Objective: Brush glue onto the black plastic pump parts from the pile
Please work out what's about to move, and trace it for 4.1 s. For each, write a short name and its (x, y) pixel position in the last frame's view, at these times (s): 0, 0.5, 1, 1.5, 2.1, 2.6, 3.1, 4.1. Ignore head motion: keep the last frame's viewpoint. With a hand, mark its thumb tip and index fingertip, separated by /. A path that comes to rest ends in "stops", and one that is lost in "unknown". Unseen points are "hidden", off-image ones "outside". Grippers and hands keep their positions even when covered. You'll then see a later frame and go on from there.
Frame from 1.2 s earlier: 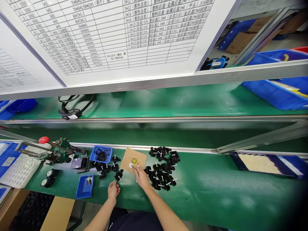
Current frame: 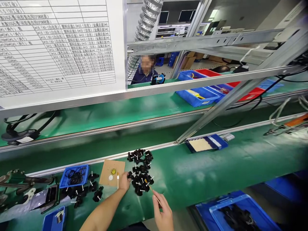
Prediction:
wooden-handled glue brush: (154, 192) (143, 191) (119, 202) (121, 208) (117, 211) (116, 205) (119, 201) (123, 196)
black plastic pump part: (130, 175) (116, 181) (107, 195) (109, 201) (108, 207) (111, 209) (111, 204) (108, 192)
left hand: (131, 179)/(130, 176) (118, 184)/(116, 177) (111, 194)/(107, 192) (112, 202)/(106, 197) (105, 201)/(108, 204) (115, 199)/(115, 205) (114, 192)/(114, 200) (100, 184)/(108, 192)
right hand: (155, 198)/(152, 192) (145, 198)/(141, 193) (128, 213)/(119, 213) (131, 219)/(124, 220) (128, 222)/(122, 223) (127, 209)/(120, 212) (122, 200)/(119, 204) (130, 206)/(124, 206)

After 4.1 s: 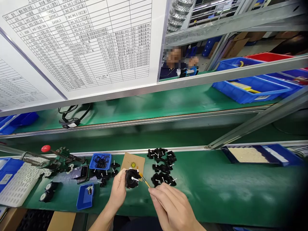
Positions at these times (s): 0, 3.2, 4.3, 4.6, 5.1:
wooden-handled glue brush: (147, 184) (172, 185) (149, 188) (149, 193) (143, 199)
black plastic pump part: hidden (135, 166) (138, 183) (138, 187) (135, 197)
left hand: (125, 170)/(131, 179) (133, 169)/(129, 161) (134, 177)/(137, 175) (134, 177)/(141, 179) (142, 189)/(135, 195)
right hand: (155, 195)/(148, 192) (174, 187)/(170, 184) (158, 203)/(149, 197) (158, 205)/(150, 202) (153, 213)/(146, 210)

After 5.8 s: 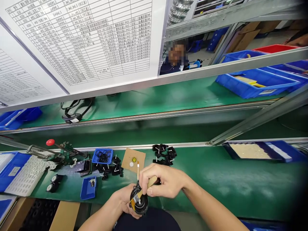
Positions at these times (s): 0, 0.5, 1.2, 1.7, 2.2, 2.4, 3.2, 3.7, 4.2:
wooden-handled glue brush: (143, 191) (143, 181) (137, 166) (141, 166) (182, 189) (187, 194) (156, 173) (146, 176) (148, 176)
black plastic pump part: (139, 201) (134, 180) (123, 177) (123, 177) (123, 177) (123, 177) hidden hidden hidden
black plastic pump part: hidden hidden hidden hidden (158, 162) (157, 159) (136, 168) (134, 169) (136, 170)
left hand: (148, 190)/(137, 198) (138, 176)/(135, 181) (121, 175)/(120, 180) (129, 167)/(127, 170) unknown
right hand: (148, 196)/(144, 197) (150, 192)/(143, 187) (137, 168)/(135, 166) (143, 169)/(140, 167) (182, 196)/(180, 187) (188, 202)/(186, 193) (161, 186)/(158, 179) (158, 189)/(150, 185) (161, 188)/(153, 183)

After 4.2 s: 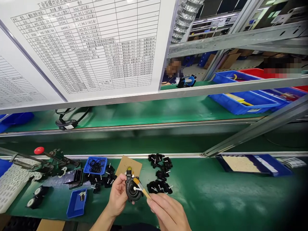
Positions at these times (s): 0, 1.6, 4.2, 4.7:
wooden-handled glue brush: (144, 192) (137, 191) (193, 207) (158, 204)
black plastic pump part: (133, 189) (127, 192) hidden hidden
black plastic pump part: hidden hidden (147, 179) (140, 190)
left hand: (129, 188)/(129, 184) (121, 179)/(126, 190) (146, 186)/(141, 176) (140, 195)/(135, 187)
right hand: (158, 206)/(149, 201) (145, 204)/(138, 198) (196, 213)/(189, 204) (171, 226)/(162, 215)

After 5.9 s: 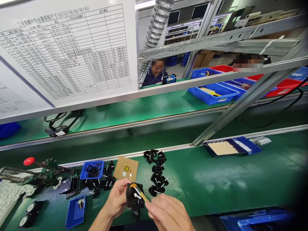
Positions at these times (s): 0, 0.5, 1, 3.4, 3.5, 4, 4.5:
wooden-handled glue brush: (143, 196) (144, 197) (137, 189) (177, 192) (172, 188) (149, 190) (146, 193)
black plastic pump part: (135, 196) (134, 201) (130, 193) (116, 182) stops
black plastic pump part: hidden hidden hidden (148, 188) (142, 182) (134, 181) (133, 187)
left hand: (132, 191)/(131, 191) (136, 196)/(134, 199) (132, 190)/(130, 192) (151, 195)/(147, 188) (145, 188)/(140, 183) (139, 187)/(133, 179) (138, 192)/(131, 185)
right hand: (155, 209)/(147, 206) (149, 201)/(144, 203) (144, 194)/(140, 195) (177, 197)/(175, 191) (173, 193)/(171, 189) (156, 198)/(150, 196) (154, 203)/(149, 201)

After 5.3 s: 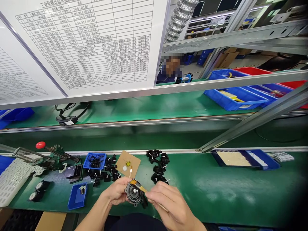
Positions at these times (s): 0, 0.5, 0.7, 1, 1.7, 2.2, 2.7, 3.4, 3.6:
wooden-handled glue brush: (145, 191) (141, 193) (139, 187) (142, 184) (144, 185) (160, 184) (188, 195) (177, 195) (162, 191)
black plastic pump part: (135, 193) (134, 198) (134, 189) (134, 182) (130, 176) (113, 190) (111, 182) stops
black plastic pump part: hidden hidden hidden hidden hidden (155, 177) (155, 177) (144, 175) (137, 170)
left hand: (136, 191)/(136, 193) (137, 188)/(135, 195) (134, 181)/(132, 190) (127, 175)/(131, 184) (122, 174)/(128, 179) (112, 186)/(112, 197) (142, 187)/(140, 187) (139, 173)/(139, 176) (133, 174)/(132, 172)
right hand: (153, 197)/(146, 196) (146, 196)/(142, 199) (145, 190)/(141, 192) (148, 193)/(143, 191) (146, 179)/(143, 185) (163, 181)/(161, 184) (192, 196)/(190, 195) (178, 198)/(177, 195) (164, 199)/(161, 193)

